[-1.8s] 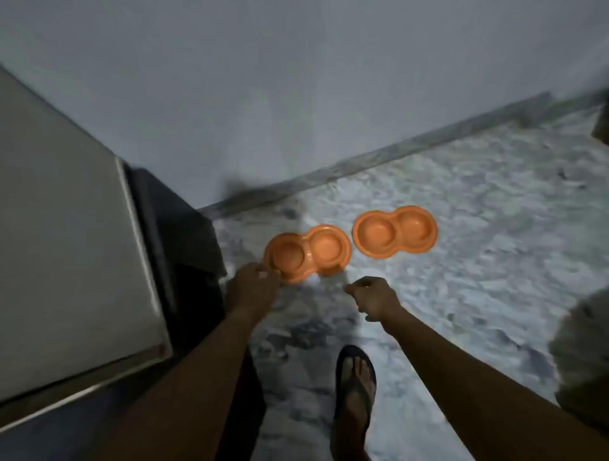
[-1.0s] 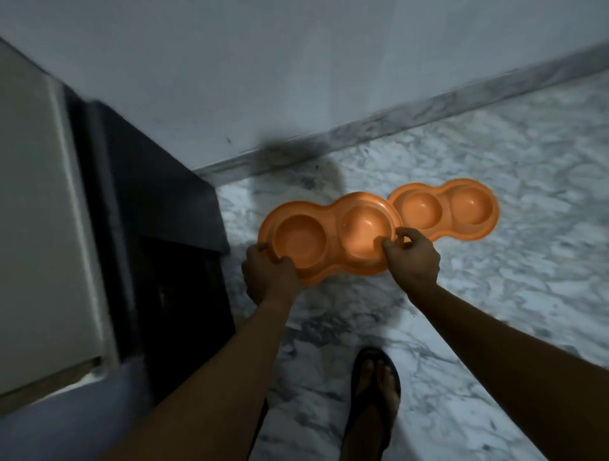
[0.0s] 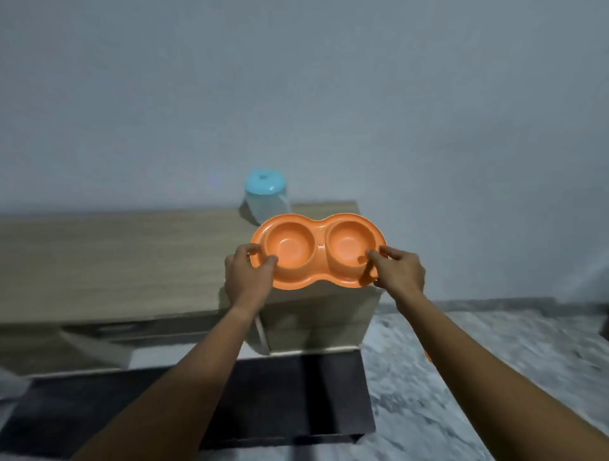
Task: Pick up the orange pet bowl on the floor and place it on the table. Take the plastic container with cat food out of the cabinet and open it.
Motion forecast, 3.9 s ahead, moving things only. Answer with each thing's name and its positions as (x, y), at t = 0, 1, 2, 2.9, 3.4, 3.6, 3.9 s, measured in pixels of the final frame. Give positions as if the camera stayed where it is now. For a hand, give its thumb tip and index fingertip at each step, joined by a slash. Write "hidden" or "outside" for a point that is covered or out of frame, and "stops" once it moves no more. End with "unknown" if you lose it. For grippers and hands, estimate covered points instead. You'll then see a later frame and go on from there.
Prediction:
orange double pet bowl: (319, 250) (103, 267) (99, 272) stops
clear plastic cat food container: hidden hidden hidden (121, 328) (53, 382) (14, 375) outside
clear blue-rimmed lid with sticker: hidden hidden hidden (120, 320) (52, 368) (12, 358) outside
left hand: (275, 255)/(260, 246) (57, 267)/(55, 266) (48, 369)/(50, 366) (96, 336)/(99, 332) (23, 398)/(21, 395) outside outside
right hand: (364, 249)/(377, 247) (140, 259)/(164, 261) (108, 377)/(111, 375) (138, 332)/(148, 326) (77, 379)/(87, 363) (48, 368)/(61, 352) (2, 338)/(16, 324)

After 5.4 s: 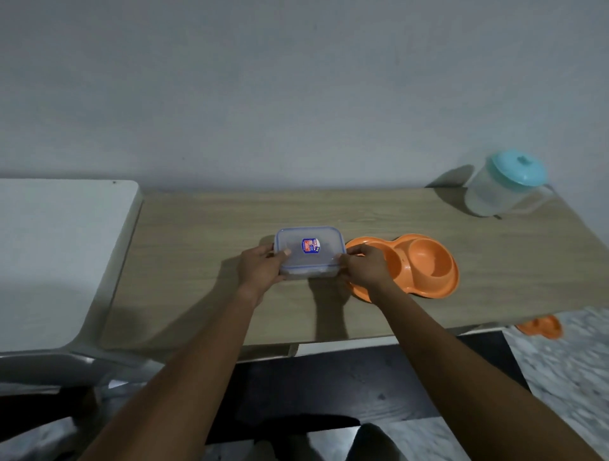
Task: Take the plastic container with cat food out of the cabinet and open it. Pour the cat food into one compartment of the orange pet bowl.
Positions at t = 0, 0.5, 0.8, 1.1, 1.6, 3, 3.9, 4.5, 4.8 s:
clear plastic cat food container: (310, 258) (325, 260) (317, 259) (310, 256) (309, 252) (315, 235) (318, 237) (317, 234) (363, 225)
clear blue-rimmed lid with sticker: (310, 247) (323, 248) (315, 248) (309, 246) (308, 242) (332, 242) (332, 292) (329, 296) (335, 293)
left hand: (290, 251)/(285, 249) (297, 245)/(296, 253) (287, 247)/(287, 248) (279, 245)/(277, 246) (295, 230)/(295, 222) (285, 223)/(292, 225) (303, 252)/(292, 230) (300, 279)/(288, 268) (324, 289)/(307, 269)
right hand: (333, 260)/(341, 259) (355, 246)/(361, 258) (345, 246)/(352, 252) (339, 243)/(343, 245) (332, 250)/(345, 259) (348, 257)/(347, 257) (340, 303)/(370, 298) (323, 242)/(327, 245) (372, 233)/(373, 237)

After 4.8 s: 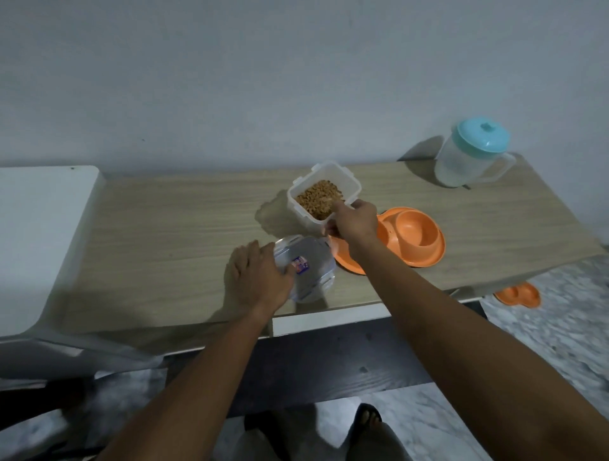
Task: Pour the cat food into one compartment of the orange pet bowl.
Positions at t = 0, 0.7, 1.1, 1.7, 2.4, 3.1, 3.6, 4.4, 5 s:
clear plastic cat food container: (324, 197) (425, 226) (420, 222) (401, 226) (429, 222) (428, 219) (423, 214) (421, 214) (420, 211)
left hand: (289, 262)/(273, 245) (352, 265)/(347, 262) (343, 265)/(337, 252) (347, 266)/(335, 255) (345, 267)/(335, 256) (342, 266)/(333, 256) (341, 266)/(332, 255) stops
right hand: (333, 204)/(334, 208) (443, 226)/(439, 228) (438, 206)/(438, 221) (426, 230)/(430, 224) (448, 229)/(450, 217) (437, 222)/(444, 191) (434, 217)/(441, 186) (430, 212)/(436, 183) (450, 213)/(443, 206)

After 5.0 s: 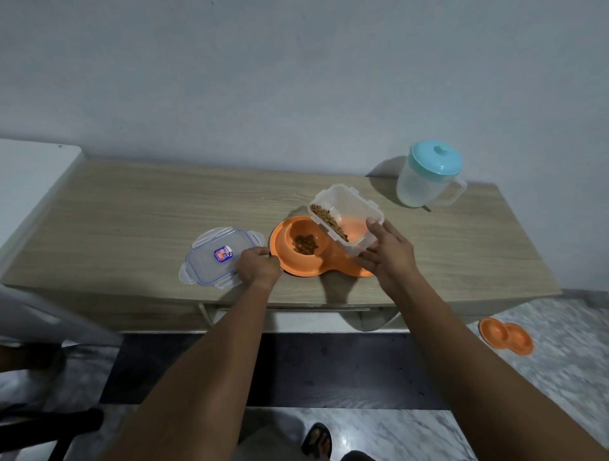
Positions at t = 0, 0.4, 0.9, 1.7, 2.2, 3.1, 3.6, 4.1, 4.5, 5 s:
orange double pet bowl: (328, 248) (328, 248) (328, 248) (328, 248) (328, 248) (328, 248) (328, 248) (328, 248) (328, 248) (353, 240)
clear plastic cat food container: (344, 219) (346, 236) (343, 222) (334, 217) (343, 213) (321, 228) (252, 198) (247, 192) stops
left hand: (276, 261)/(271, 252) (278, 256)/(272, 252) (276, 257)/(273, 252) (275, 257)/(273, 251) (275, 258)/(273, 251) (279, 258)/(278, 252) (214, 211)/(208, 203) (214, 216)/(209, 208) (251, 208)/(247, 206) (313, 230)/(308, 235)
right hand: (367, 223)/(372, 218) (368, 246)/(367, 245) (349, 218)/(369, 201) (337, 214)/(352, 189) (365, 213)/(376, 210) (335, 243)/(339, 241) (263, 205)/(275, 206) (256, 200)/(271, 206) (312, 211)/(312, 209) (397, 235)/(400, 232)

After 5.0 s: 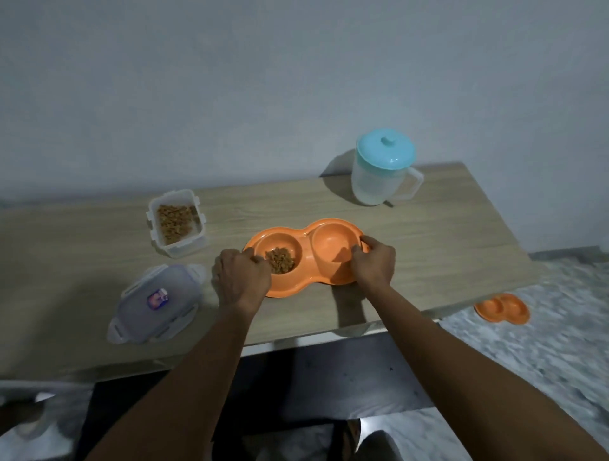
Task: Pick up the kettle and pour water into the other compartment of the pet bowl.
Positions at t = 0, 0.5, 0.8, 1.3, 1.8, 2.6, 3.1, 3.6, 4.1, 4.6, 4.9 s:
orange double pet bowl: (307, 257) (333, 242) stops
clear pitcher with blue lid: (382, 167) (382, 167) (384, 167) (416, 199) (420, 219) (416, 212) (420, 212) (422, 215) (422, 213) stops
left hand: (255, 258)/(254, 261) (287, 244)/(280, 245) (286, 243)/(276, 241) (284, 241)/(276, 239) (292, 251)/(279, 248) stops
right hand: (354, 244)/(360, 238) (424, 161)/(426, 171) (412, 154)/(403, 176) (448, 172)/(455, 193) (426, 189)/(453, 207) (412, 181)/(446, 194) (412, 183)/(451, 196) (417, 185)/(447, 201) (416, 184)/(450, 198) (411, 183)/(449, 190) (412, 182)/(448, 193)

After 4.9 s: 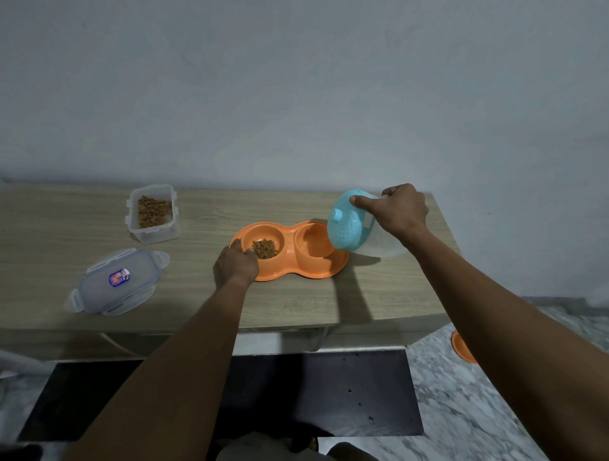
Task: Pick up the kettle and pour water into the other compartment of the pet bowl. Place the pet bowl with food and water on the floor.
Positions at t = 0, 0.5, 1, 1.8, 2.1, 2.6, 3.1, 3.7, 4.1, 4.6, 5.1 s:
orange double pet bowl: (289, 250) (289, 250) (289, 250) (289, 250) (289, 250) (294, 255) (383, 275) (573, 302) (509, 312) (426, 336) (417, 340)
clear pitcher with blue lid: (366, 224) (365, 228) (367, 212) (352, 191) (351, 191) (351, 191) (351, 191) (351, 191) hidden hidden hidden
left hand: (248, 247)/(239, 244) (249, 247)/(239, 244) (249, 248)/(240, 244) (248, 252)/(241, 248) (250, 250)/(239, 245) (250, 252)/(243, 241) (345, 264)/(330, 252) (558, 302)/(529, 288) (488, 311)/(483, 305) (412, 335)/(408, 331) (404, 341)/(397, 335)
right hand: (353, 195)/(383, 208) (356, 195)/(382, 214) (388, 189)/(401, 214) (373, 187)/(371, 208) (345, 235)/(354, 238) (344, 248)/(350, 250) (446, 276)/(446, 276) outside (552, 316)/(551, 314) (450, 336)/(450, 336) (442, 341)/(441, 339)

